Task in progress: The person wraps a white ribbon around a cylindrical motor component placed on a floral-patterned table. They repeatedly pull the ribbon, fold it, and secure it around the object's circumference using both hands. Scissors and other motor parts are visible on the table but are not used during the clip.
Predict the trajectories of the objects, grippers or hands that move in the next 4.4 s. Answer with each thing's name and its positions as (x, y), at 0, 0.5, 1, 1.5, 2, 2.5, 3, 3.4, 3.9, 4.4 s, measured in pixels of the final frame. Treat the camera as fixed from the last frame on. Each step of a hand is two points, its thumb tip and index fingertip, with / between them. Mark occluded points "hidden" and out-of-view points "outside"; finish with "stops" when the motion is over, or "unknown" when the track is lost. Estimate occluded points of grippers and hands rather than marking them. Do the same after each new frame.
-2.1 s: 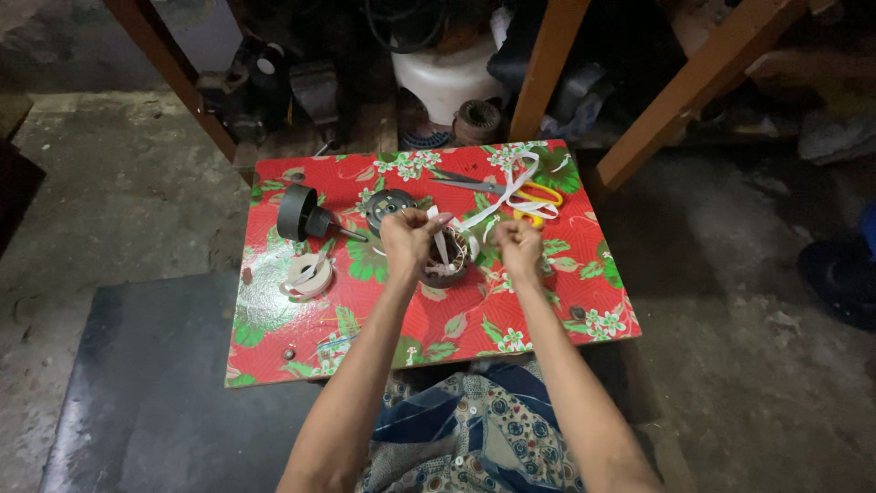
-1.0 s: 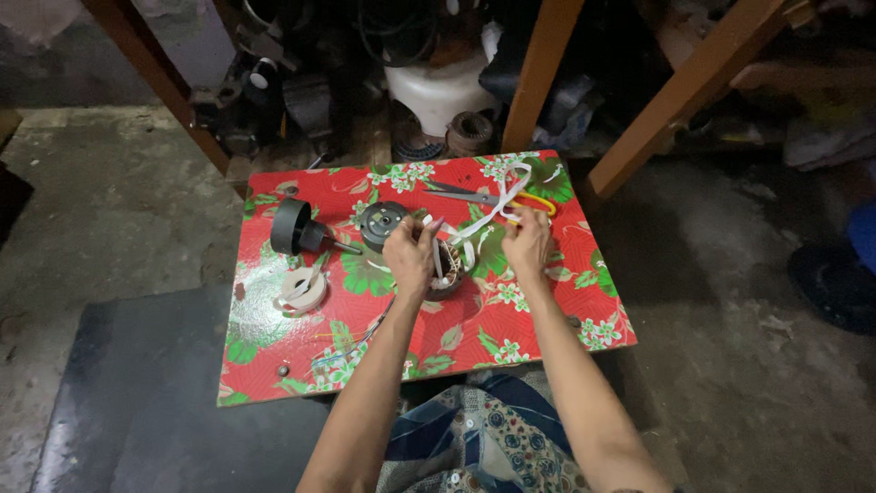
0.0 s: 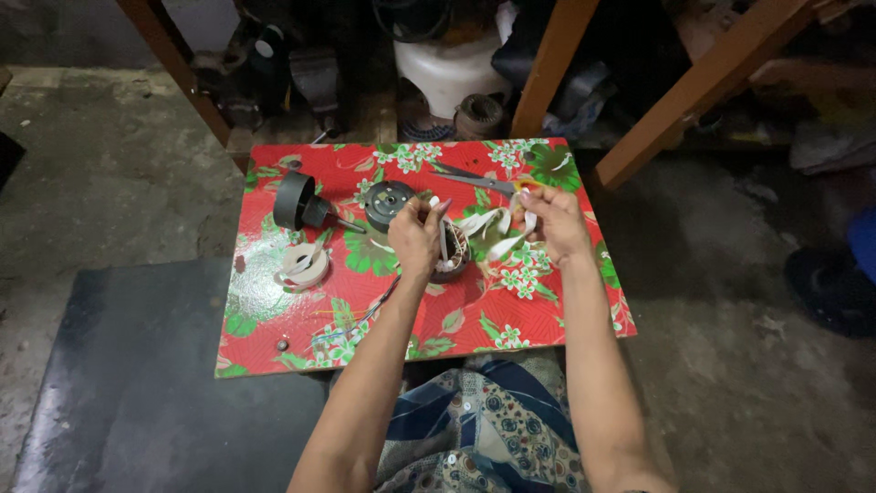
white ribbon: (490, 219) (496, 214) (495, 216) (495, 218) (495, 219) (488, 220) (472, 221) (475, 235) stops
right hand: (523, 195)/(520, 203) (516, 260)/(518, 236) (507, 264)/(506, 262) (498, 260)/(497, 262) (481, 278)/(477, 270) (494, 233)/(492, 234) (463, 234)/(469, 234) (462, 235)/(466, 231) (462, 240)/(466, 228) (466, 242)/(467, 226)

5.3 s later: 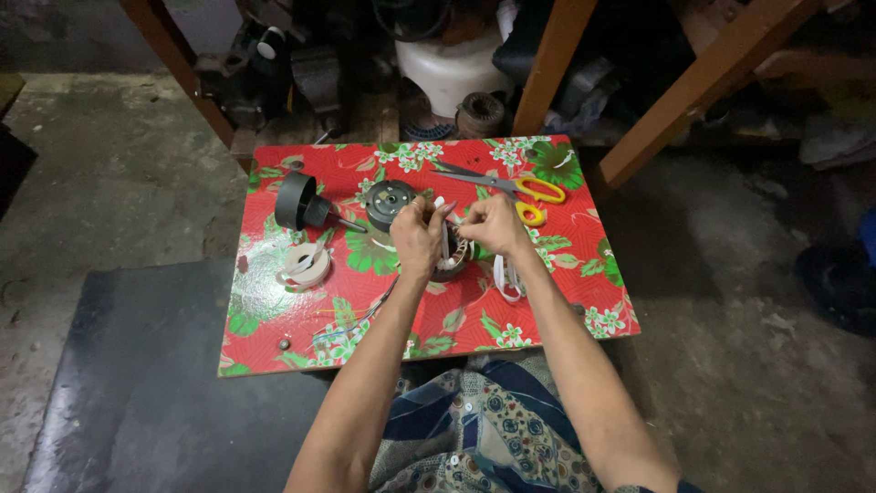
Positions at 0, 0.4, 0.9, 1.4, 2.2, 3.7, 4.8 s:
right hand: (464, 229)/(468, 230) (468, 225)/(472, 229) (468, 229)/(471, 230) (469, 230)/(469, 231) (469, 232)/(468, 222) (485, 245)/(472, 240) (476, 252)/(474, 243)

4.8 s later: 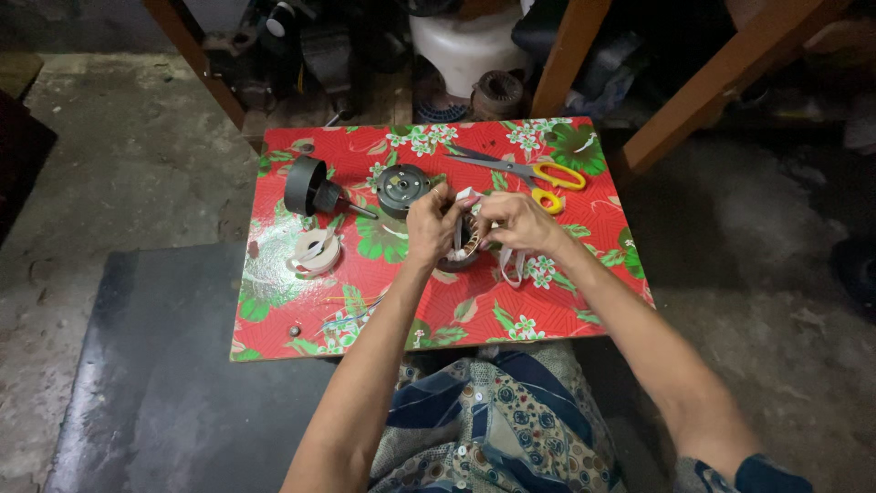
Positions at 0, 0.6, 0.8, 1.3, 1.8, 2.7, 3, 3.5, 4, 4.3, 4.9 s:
white ribbon: (506, 260) (504, 206) stops
right hand: (489, 242)/(488, 232) (488, 253)/(489, 246) (486, 248)/(488, 241) (477, 228)/(485, 237) (482, 237)/(488, 243) (484, 235)/(488, 242) (484, 233)/(488, 239) (484, 236)/(490, 235) (481, 250)/(482, 244) (482, 251)/(485, 239) (491, 246)/(488, 238)

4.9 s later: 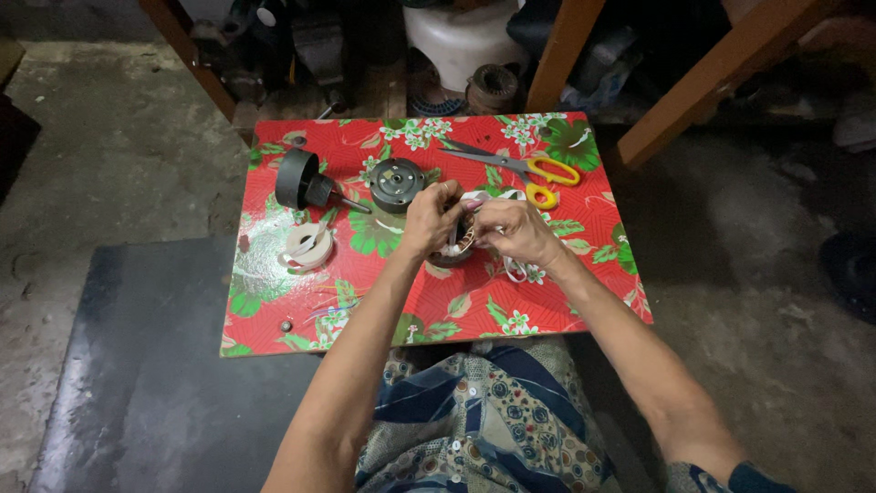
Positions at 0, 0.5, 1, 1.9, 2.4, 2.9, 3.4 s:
right hand: (486, 239)/(484, 231) (485, 236)/(484, 233) (485, 239)/(479, 233) (480, 246)/(485, 236) (480, 248)/(486, 240) (527, 234)/(531, 231) (522, 252)/(529, 243)

